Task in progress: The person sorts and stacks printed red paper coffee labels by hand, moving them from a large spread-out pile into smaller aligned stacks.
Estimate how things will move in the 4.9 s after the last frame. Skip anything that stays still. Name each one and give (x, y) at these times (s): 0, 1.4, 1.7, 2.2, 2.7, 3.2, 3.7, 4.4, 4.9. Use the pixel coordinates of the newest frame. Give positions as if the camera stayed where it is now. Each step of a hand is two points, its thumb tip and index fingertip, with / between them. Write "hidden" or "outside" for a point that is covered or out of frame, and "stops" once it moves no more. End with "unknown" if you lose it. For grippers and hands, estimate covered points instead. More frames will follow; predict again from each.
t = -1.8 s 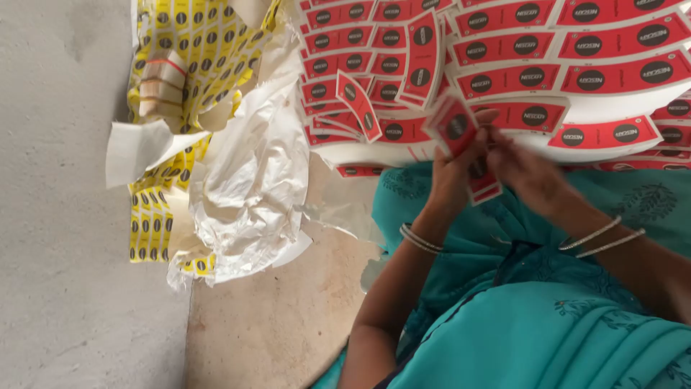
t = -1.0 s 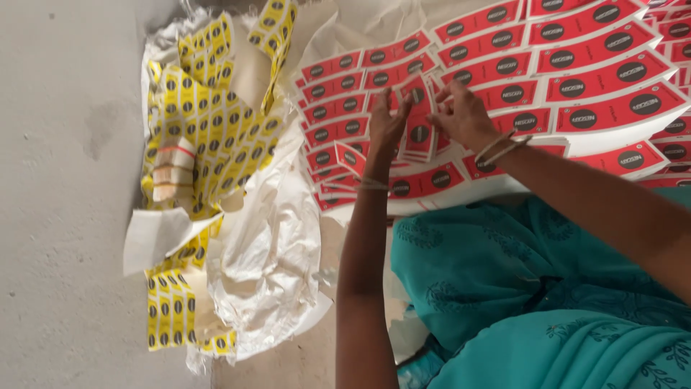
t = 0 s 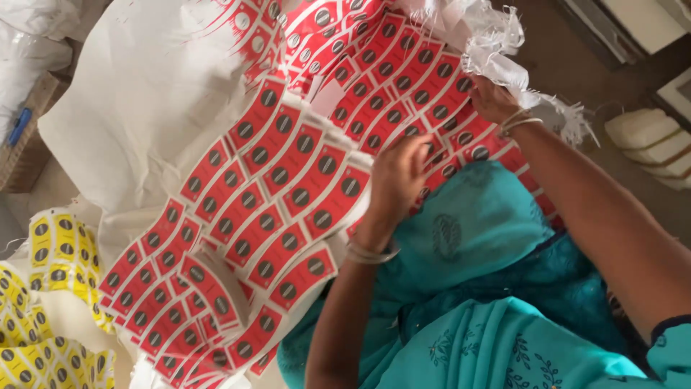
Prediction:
thick stack of red coffee labels: hidden hidden (424, 116) (444, 108) (410, 88) (419, 82) (416, 80) (410, 138) (415, 76)
left hand: (420, 148)/(425, 136) (429, 62)/(436, 53) (435, 55)/(439, 39) (417, 129)/(405, 86) (417, 134)/(399, 109) (402, 81)/(401, 63) (405, 66)/(413, 44) (405, 70)/(404, 53) (394, 113)/(388, 80)
right hand: (468, 92)/(465, 75) (436, 89)/(438, 57) (425, 120)/(429, 118) (451, 92)/(449, 80) (416, 69)/(414, 51) (415, 75)/(429, 74) (410, 85)/(411, 56) (408, 108)/(411, 79) (417, 89)/(423, 60)

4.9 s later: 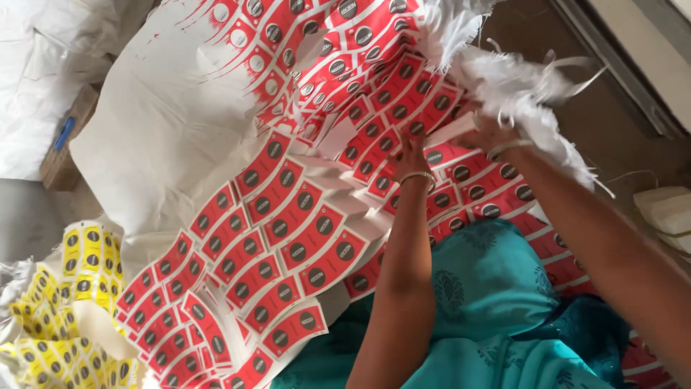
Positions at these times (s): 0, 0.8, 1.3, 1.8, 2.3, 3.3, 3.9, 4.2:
thick stack of red coffee labels: (451, 132) (530, 333) (408, 367) outside (243, 314) (200, 334) (206, 328) (209, 352)
left hand: (423, 168)/(420, 132) (491, 287)/(484, 226) (407, 325)/(403, 294) (295, 377)/(266, 351) outside/(242, 384) (179, 326)/(224, 316) (197, 318)/(207, 295) (181, 377)/(152, 351)
right hand: (453, 147)/(463, 115) (523, 319)/(527, 258) (395, 377)/(399, 329) (290, 371)/(288, 324) (270, 303)/(249, 294) (214, 326)/(231, 297) (220, 318)/(226, 297) (401, 189)/(391, 180)

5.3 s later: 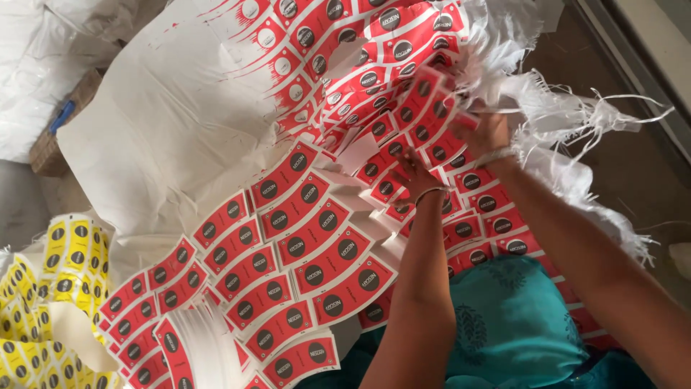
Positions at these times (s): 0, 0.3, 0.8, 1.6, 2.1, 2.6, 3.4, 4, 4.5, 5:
large bundle of red coffee labels: (434, 113) (432, 114) (436, 111) (416, 107) (409, 110) (449, 121) (439, 121) (450, 98) (554, 210) outside
left hand: (456, 182)/(407, 150) (458, 183)/(409, 148) (439, 176)/(396, 146) (440, 168)/(388, 144) (449, 167)/(398, 145) (452, 195)/(418, 137) (456, 187)/(416, 135) (458, 184)/(417, 134) (464, 162)/(454, 112) outside/(415, 388)
right hand: (451, 127)/(462, 111) (446, 128)/(458, 106) (443, 122)/(461, 94) (430, 118)/(431, 92) (416, 113)/(411, 88) (470, 149)/(481, 123) (424, 109)/(433, 90) (450, 98)/(445, 68) (581, 220)/(581, 173) outside/(402, 341)

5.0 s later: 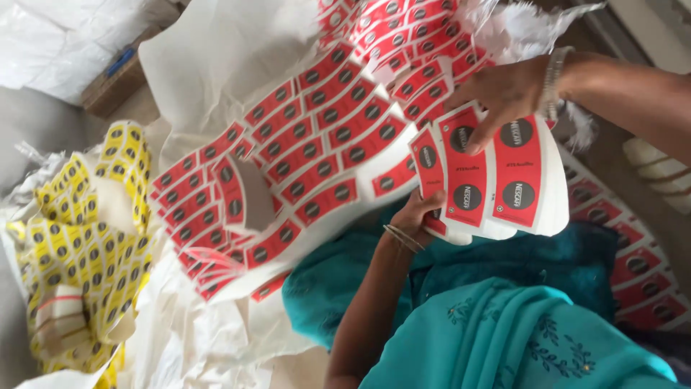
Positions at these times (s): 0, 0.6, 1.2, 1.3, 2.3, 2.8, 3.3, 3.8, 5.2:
large bundle of red coffee labels: (486, 171) (377, 181) (382, 210) (385, 213) (432, 278) (419, 279) (379, 260) (372, 231) (374, 210)
left hand: (443, 192)/(453, 176) (401, 230)/(384, 208) (359, 242)/(358, 222) (378, 232)/(372, 220) (406, 275)/(415, 258) (393, 262)/(403, 256) (357, 255)/(354, 245) (340, 221)/(348, 214) (324, 202)/(348, 183)
right hand: (468, 154)/(451, 115) (402, 185)/(404, 149) (402, 201)/(388, 179) (396, 199)/(395, 180) (436, 256)/(430, 245) (439, 282)/(425, 263) (357, 107)/(359, 102) (369, 225)/(369, 202) (355, 206)/(358, 166)

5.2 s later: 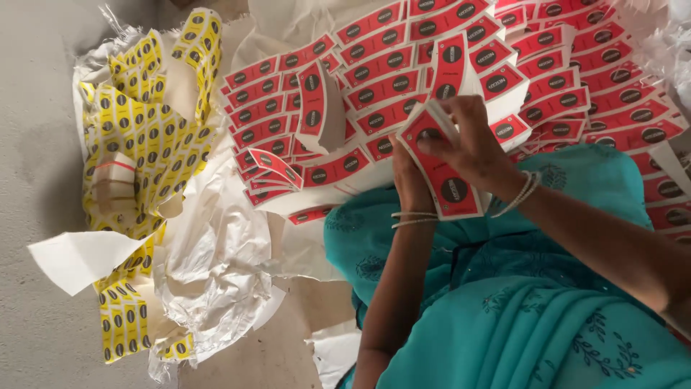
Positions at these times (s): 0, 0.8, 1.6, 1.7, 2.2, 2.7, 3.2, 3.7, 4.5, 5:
large bundle of red coffee labels: (443, 162) (471, 69) (416, 70) (416, 80) (416, 91) (447, 69) (430, 61) (425, 79) (389, 86) (347, 58)
left hand: (394, 140)/(422, 128) (460, 70)/(451, 95) (361, 115)/(372, 106) (352, 110)/(361, 102) (405, 98)/(362, 75) (433, 117)/(401, 54) (427, 112)/(386, 52) (418, 114)/(375, 56) (398, 88)/(344, 44) (289, 69)/(269, 61)
right hand: (426, 152)/(440, 112) (462, 77)/(477, 89) (443, 104)/(445, 39) (447, 103)/(433, 45) (454, 117)/(435, 60) (464, 64)/(488, 6) (450, 92)/(428, 41) (461, 103)/(442, 56) (447, 107)/(427, 67) (387, 70)/(381, 63)

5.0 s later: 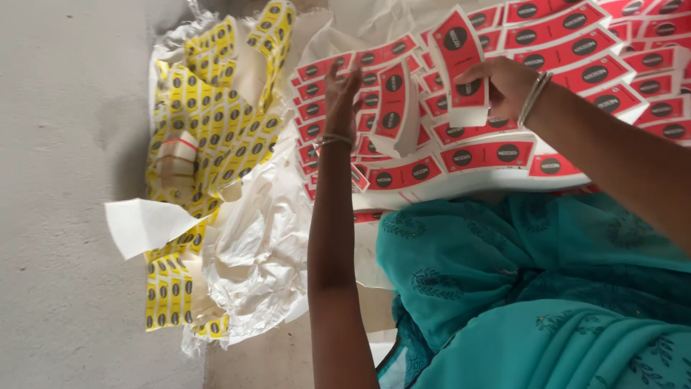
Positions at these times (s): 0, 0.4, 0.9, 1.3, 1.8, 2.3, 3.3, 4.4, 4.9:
thick stack of red coffee labels: (394, 106) (394, 106) (391, 111) (403, 116) (556, 44) (569, 30) (575, 66) (583, 75) (573, 72)
large bundle of red coffee labels: (462, 65) (473, 77) (494, 72) stops
left hand: (362, 69)/(338, 59) (358, 88)/(363, 94) (378, 102)/(386, 124) (388, 116)/(392, 115) (466, 145)/(449, 113) (470, 183)/(465, 162) (551, 95)/(522, 45) (516, 115)/(510, 65) (517, 113)/(511, 72)
right hand: (460, 81)/(452, 74) (482, 97)/(491, 95) (399, 109)/(403, 116) (411, 110)/(416, 110) (544, 86)/(574, 16) (554, 62)/(528, 34) (593, 65)/(569, 32) (672, 39)/(630, 33) (564, 106)/(565, 58)

